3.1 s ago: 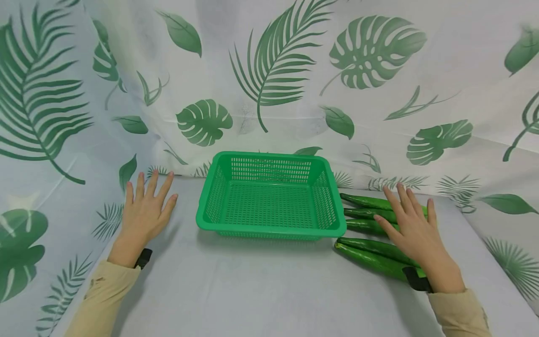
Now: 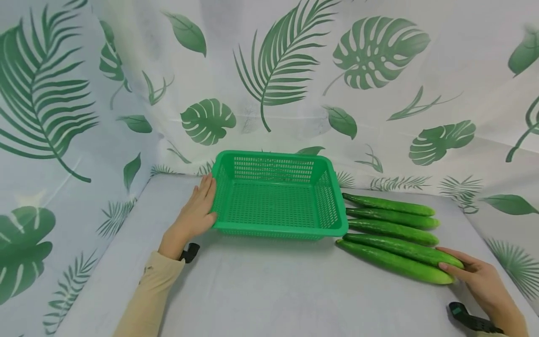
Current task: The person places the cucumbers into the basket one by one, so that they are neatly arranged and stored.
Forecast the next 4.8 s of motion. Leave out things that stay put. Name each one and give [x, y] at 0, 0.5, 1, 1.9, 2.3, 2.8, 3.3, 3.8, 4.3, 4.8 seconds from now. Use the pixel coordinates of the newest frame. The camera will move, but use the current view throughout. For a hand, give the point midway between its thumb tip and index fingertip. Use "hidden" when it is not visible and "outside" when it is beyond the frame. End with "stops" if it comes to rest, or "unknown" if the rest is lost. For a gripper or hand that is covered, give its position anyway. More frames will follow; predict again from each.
green cucumber: [404, 248] [420, 236] [431, 204] [351, 152] [306, 145] [282, 160] [275, 170] [272, 175] [269, 182] [271, 185]
right hand: [444, 249] [471, 239] [480, 211] [398, 159] [349, 149] [318, 158] [308, 167] [304, 173] [305, 181] [309, 174]

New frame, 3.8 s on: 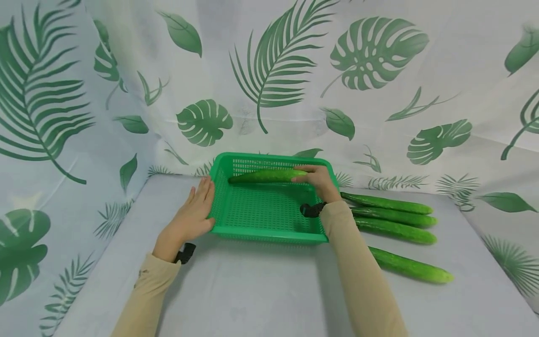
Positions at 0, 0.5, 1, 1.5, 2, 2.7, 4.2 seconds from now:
right hand: [302, 173] [302, 182] [307, 174] [332, 156] [412, 174] [440, 245] [435, 264]

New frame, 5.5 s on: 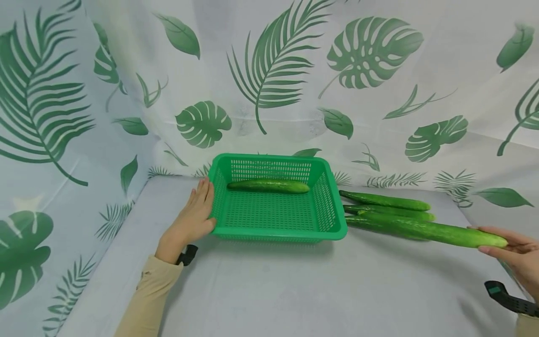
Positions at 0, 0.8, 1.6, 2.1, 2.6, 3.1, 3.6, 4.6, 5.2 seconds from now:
green cucumber: [425, 230] [399, 169] [290, 149] [272, 178] [270, 186] [270, 189] [268, 193] stops
right hand: [481, 232] [453, 172] [337, 149] [307, 170] [303, 179] [306, 182] [307, 187] [335, 159] [415, 165]

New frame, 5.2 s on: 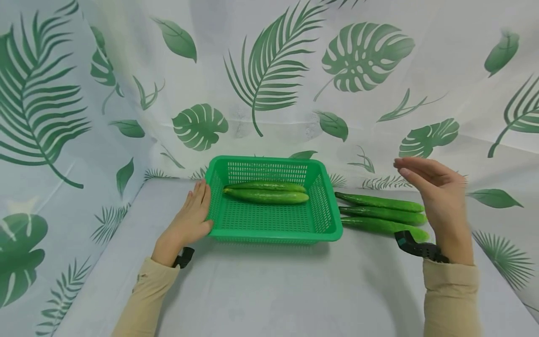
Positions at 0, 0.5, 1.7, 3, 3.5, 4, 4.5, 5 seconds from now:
green cucumber: [383, 227] [383, 227] [384, 227] [391, 218] [404, 203] [383, 174] [319, 162] [271, 186]
right hand: [408, 166] [433, 197] [410, 229] [425, 225] [441, 212] [424, 188] [362, 169] [311, 187]

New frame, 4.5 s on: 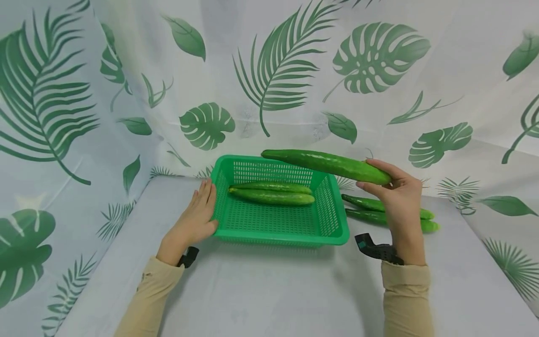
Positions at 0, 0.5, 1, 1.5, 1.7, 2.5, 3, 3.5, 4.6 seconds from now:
green cucumber: [328, 164] [278, 187] [273, 205] [271, 205] [271, 207] [272, 212] stops
green cucumber: [378, 217] [378, 217] [378, 217] [378, 217] [378, 217] [378, 217] [378, 217] [378, 217] [392, 222]
right hand: [371, 172] [317, 189] [307, 203] [311, 203] [312, 202] [326, 188] [388, 176] [438, 188] [424, 227]

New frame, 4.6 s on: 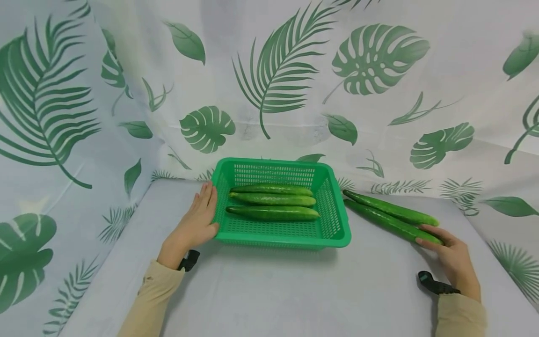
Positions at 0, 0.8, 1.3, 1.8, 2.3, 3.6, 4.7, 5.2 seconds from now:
green cucumber: [393, 224] [395, 225] [400, 221] [409, 206] [395, 179] [276, 216] stops
right hand: [426, 228] [425, 232] [436, 228] [451, 215] [442, 190] [313, 211] [316, 212] [316, 214]

